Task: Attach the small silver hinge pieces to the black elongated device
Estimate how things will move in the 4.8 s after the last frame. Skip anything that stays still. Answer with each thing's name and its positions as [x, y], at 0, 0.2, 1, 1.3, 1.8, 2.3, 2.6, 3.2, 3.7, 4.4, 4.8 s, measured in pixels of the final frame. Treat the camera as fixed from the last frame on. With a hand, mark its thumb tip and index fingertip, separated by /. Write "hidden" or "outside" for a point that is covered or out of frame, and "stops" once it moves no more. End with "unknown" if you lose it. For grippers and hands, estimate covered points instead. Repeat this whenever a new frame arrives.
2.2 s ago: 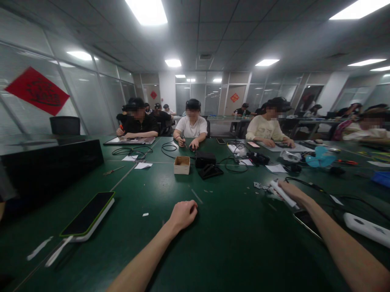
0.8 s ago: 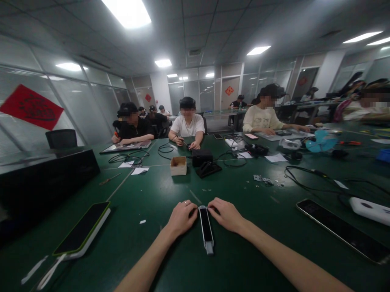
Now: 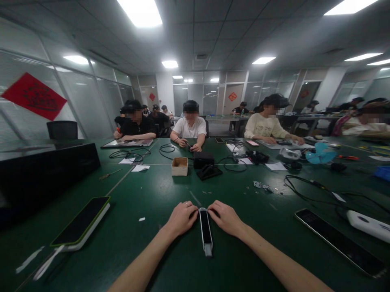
bunch of small silver hinge pieces: [263, 187] [263, 187] [263, 187] [263, 187] [248, 194] [234, 201] [237, 205] [240, 209] stops
right hand: [209, 210]/[207, 213] [209, 210]/[208, 212] [226, 193]/[227, 191] [269, 178]/[275, 178] [251, 182]/[256, 178] [233, 204]/[230, 196] [232, 206]/[230, 197] [237, 199]/[231, 200] [233, 195]/[232, 196] stops

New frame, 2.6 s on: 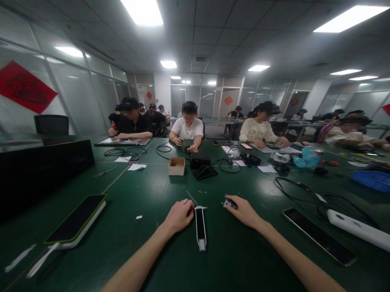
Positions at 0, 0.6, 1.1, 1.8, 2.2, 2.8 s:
right hand: [226, 204]/[224, 196] [231, 198]/[226, 199] [228, 195]/[226, 195] [228, 195]/[226, 193] [226, 194]/[225, 195] [230, 196]/[229, 197]

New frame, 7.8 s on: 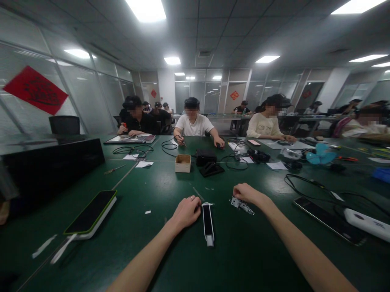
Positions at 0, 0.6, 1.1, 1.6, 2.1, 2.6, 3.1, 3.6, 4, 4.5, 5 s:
right hand: [238, 196]/[235, 197] [237, 197]/[240, 199] [237, 199]/[239, 191] [240, 195]/[241, 194] [229, 195]/[229, 195] [218, 204]/[214, 205] [218, 204]/[214, 204] [217, 203]/[212, 204] [217, 202]/[212, 203] [214, 205]/[211, 203] [214, 206]/[210, 204]

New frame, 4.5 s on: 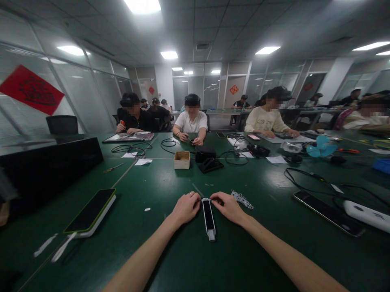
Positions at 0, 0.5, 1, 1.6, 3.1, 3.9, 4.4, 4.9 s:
right hand: [213, 201]/[210, 199] [213, 202]/[209, 200] [213, 203]/[208, 199] [241, 190]/[237, 188] [249, 197]/[247, 200] [248, 198]/[247, 200] [245, 201]/[247, 202] [225, 194]/[220, 195]

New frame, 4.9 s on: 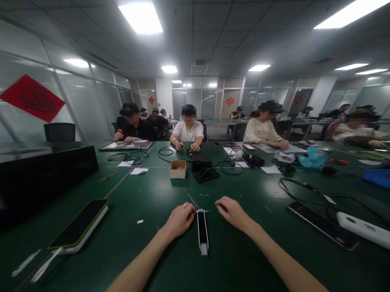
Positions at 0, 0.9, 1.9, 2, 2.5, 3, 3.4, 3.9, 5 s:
right hand: [219, 206]/[215, 206] [210, 213]/[207, 213] stops

